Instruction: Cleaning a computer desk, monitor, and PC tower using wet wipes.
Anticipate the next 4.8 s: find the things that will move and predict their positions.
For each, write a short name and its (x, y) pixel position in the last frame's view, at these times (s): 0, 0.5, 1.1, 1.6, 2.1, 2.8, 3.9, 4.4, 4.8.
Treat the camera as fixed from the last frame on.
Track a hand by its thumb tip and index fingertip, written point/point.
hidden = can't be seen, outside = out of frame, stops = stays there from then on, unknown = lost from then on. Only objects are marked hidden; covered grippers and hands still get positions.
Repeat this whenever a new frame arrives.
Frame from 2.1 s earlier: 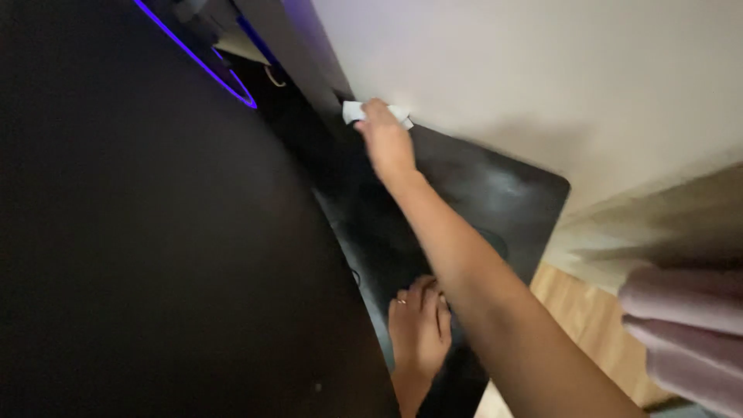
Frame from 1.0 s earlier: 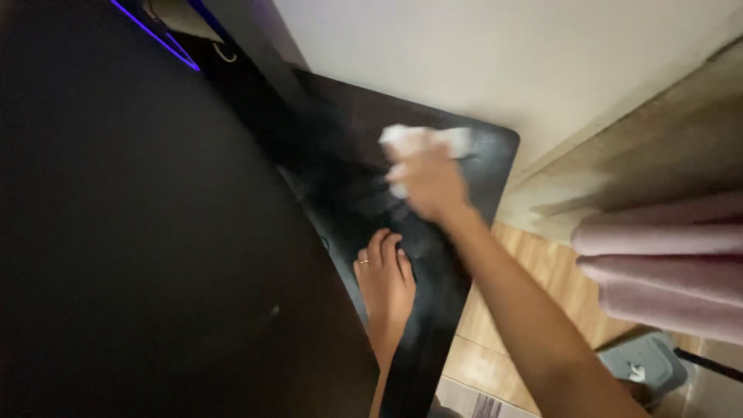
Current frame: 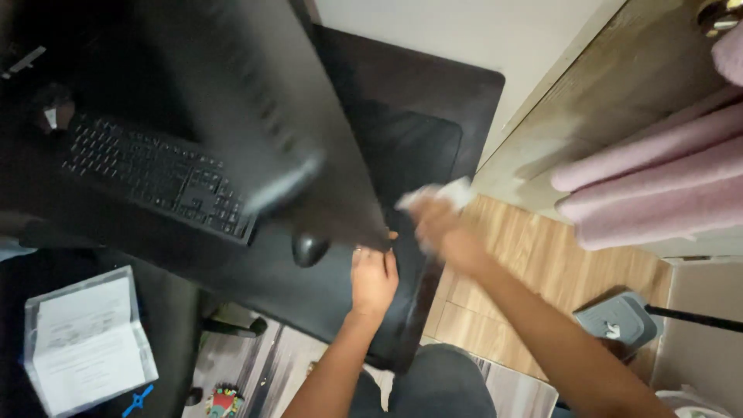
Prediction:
white wet wipe: (441, 195) (478, 204) (467, 227) (684, 190) hidden outside outside outside outside
left hand: (388, 247)/(389, 235) (372, 252)/(376, 240) (367, 254)/(372, 239) (375, 150)/(393, 128) outside outside outside outside outside
right hand: (427, 228)/(416, 209) (449, 233)/(444, 209) (432, 248)/(435, 219) (673, 217)/outside outside outside outside outside outside

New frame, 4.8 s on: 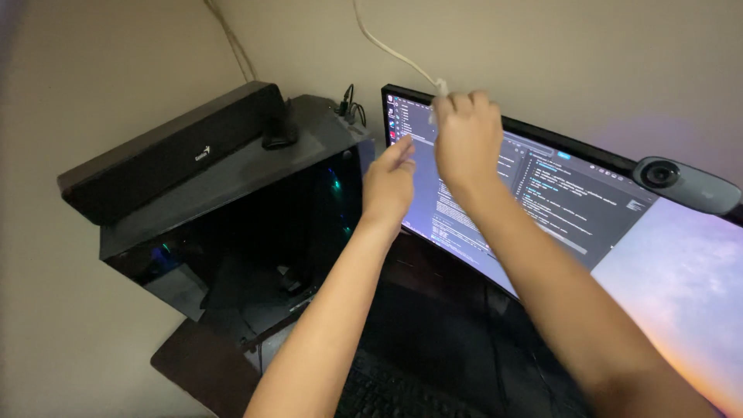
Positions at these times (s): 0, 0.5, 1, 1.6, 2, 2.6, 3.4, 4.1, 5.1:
white wet wipe: (440, 93) (403, 86) (416, 118) (516, 141) (348, 157) (152, 230) (128, 273) (135, 229) (133, 209)
left hand: (408, 163)/(408, 139) (390, 146)/(386, 119) (386, 148)/(393, 124) (447, 161)/(459, 143) (317, 180)/(318, 160) (81, 302)/(72, 280) (55, 310)/(64, 295) (55, 289)/(52, 278) (131, 275)/(114, 260)
right hand: (441, 125)/(433, 114) (409, 114)/(409, 103) (433, 143)/(422, 128) (536, 170)/(523, 166) (369, 161)/(351, 146) (189, 229)/(161, 224) (160, 270)/(150, 270) (162, 225)/(128, 222) (137, 205)/(118, 200)

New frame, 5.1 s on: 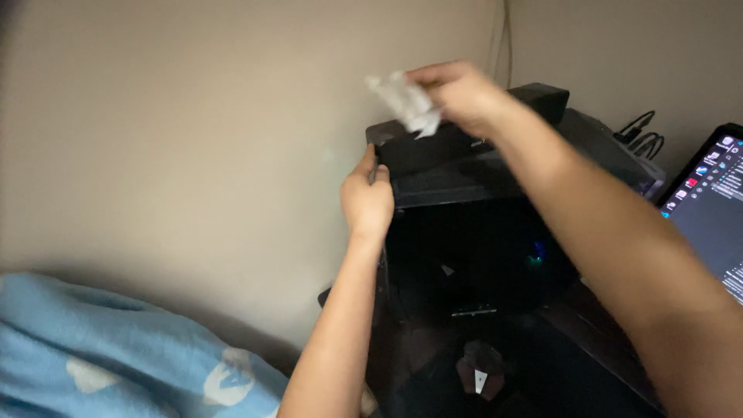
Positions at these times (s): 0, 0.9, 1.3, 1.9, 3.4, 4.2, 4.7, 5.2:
white wet wipe: (406, 102) (432, 104) (367, 127) (385, 142) (562, 104) (609, 100) (608, 95) (631, 91)
black soundbar speaker: (470, 134) (470, 134) (470, 134) (470, 134) (455, 106) (464, 88) stops
small black wired mouse: (546, 116) (546, 116) (546, 116) (546, 116) (546, 116) (562, 94) (573, 79) (595, 47)
left hand: (380, 167)/(368, 144) (376, 168)/(372, 147) (365, 171)/(348, 140) (347, 85)/(363, 88) (428, 95)/(408, 125) (578, 136)/(538, 107) (587, 57)/(559, 92) (620, 21)/(583, 58)
right hand: (414, 100)/(398, 86) (441, 102)/(428, 96) (396, 129)/(373, 129) (410, 156)/(406, 152) (568, 100)/(560, 95) (631, 124)/(602, 102) (616, 122)/(595, 102) (644, 105)/(616, 81)

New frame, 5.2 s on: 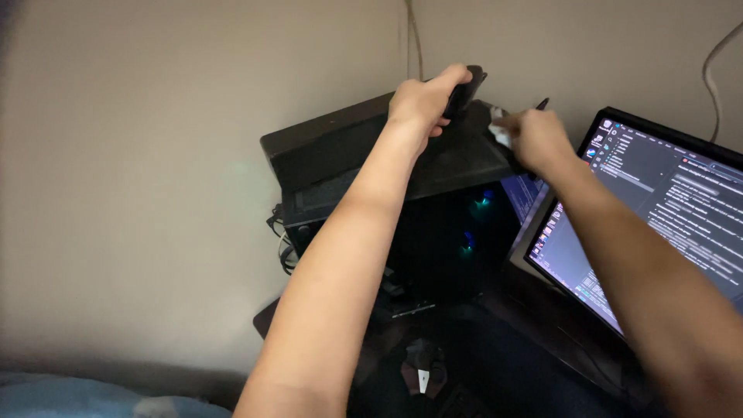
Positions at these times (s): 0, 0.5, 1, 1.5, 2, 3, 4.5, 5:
white wet wipe: (500, 127) (467, 150) (519, 123) (557, 141) (550, 131) (575, 168) (405, 148) (343, 159)
black soundbar speaker: (366, 130) (366, 130) (366, 130) (366, 130) (366, 130) (366, 130) (352, 111) (344, 107)
small black wired mouse: (462, 94) (466, 102) (494, 109) (495, 99) (493, 111) (522, 145) (451, 157) (451, 157)
left hand: (469, 74)/(453, 103) (475, 79)/(456, 107) (499, 97)/(476, 130) (498, 100)/(481, 125) (499, 107)/(481, 134) (531, 164)/(499, 136) (305, 108)/(268, 103) (300, 95)/(272, 102)
right hand: (512, 137)/(488, 120) (490, 172)/(460, 151) (532, 140)/(512, 128) (573, 144)/(553, 130) (571, 145)/(548, 125) (595, 165)/(577, 138) (411, 162)/(406, 155) (371, 170)/(351, 156)

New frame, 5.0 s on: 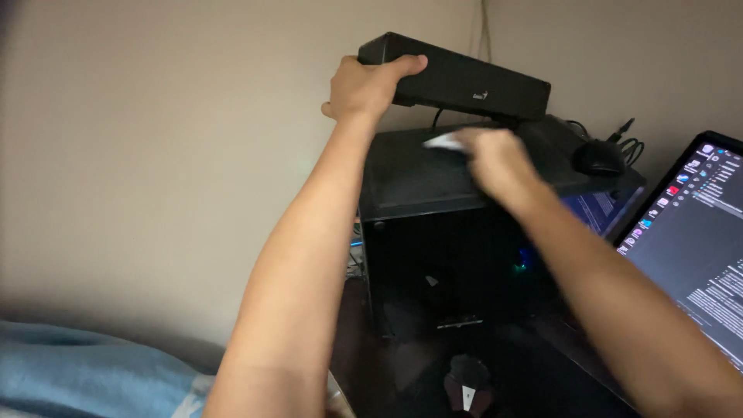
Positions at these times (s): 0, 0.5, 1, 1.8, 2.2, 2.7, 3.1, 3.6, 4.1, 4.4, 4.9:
white wet wipe: (445, 143) (390, 142) (368, 202) (368, 218) (513, 138) (492, 142) (476, 145) (464, 128) (449, 150) (434, 169) (419, 173)
black soundbar speaker: (455, 81) (447, 83) (438, 85) (440, 80) (443, 88) (447, 94) (450, 80) (436, 80) (435, 79) (437, 84) (450, 93)
left hand: (423, 65)/(380, 71) (420, 70)/(379, 77) (411, 74)/(363, 76) (408, 72)/(366, 78) (405, 77)/(359, 91) (386, 86)/(362, 113) (381, 80)/(358, 110) (373, 82)/(354, 113) (375, 81)/(357, 109) (379, 89)/(362, 105) (391, 100)/(362, 107)
right hand: (476, 158)/(454, 139) (412, 153)/(400, 146) (392, 195)/(352, 194) (416, 209)/(370, 203) (533, 142)/(533, 141) (552, 129)/(552, 131) (512, 151)/(498, 140) (472, 143)/(475, 145) (386, 191)/(355, 191) (477, 174)/(442, 160) (459, 191)/(437, 169)

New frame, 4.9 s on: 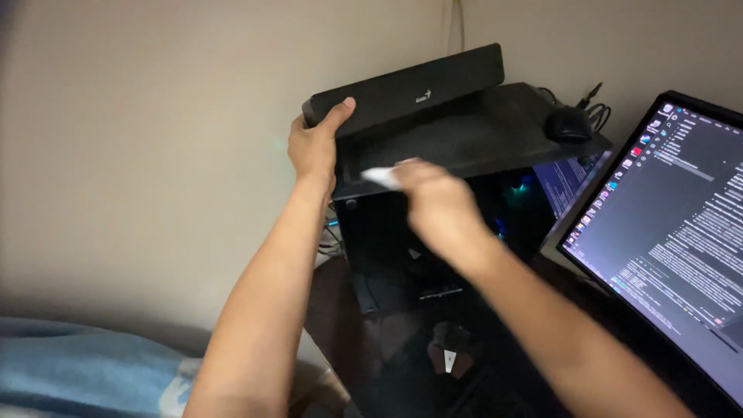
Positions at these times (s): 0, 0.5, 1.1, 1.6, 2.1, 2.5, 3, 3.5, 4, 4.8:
white wet wipe: (382, 176) (536, 195) (584, 206) (565, 196) (377, 191) (424, 179) (339, 211) (341, 308) (354, 265) (400, 268)
black soundbar speaker: (406, 93) (411, 99) (425, 110) (420, 106) (388, 120) (388, 120) hidden hidden hidden hidden
left hand: (347, 103)/(323, 111) (359, 123)/(322, 109) (365, 129)/(334, 108) (347, 131)/(304, 105) (247, 210)/(250, 204) (279, 233)/(278, 228) (314, 213)/(306, 190) (301, 207)/(299, 187) (306, 203)/(304, 186) (328, 183)/(315, 176)
right hand: (423, 192)/(400, 171) (543, 200)/(539, 177) (587, 217)/(595, 194) (567, 203)/(578, 182) (391, 215)/(387, 201) (429, 206)/(423, 192) (349, 232)/(329, 226) (356, 309)/(341, 302) (378, 270)/(360, 265) (420, 271)/(400, 263)

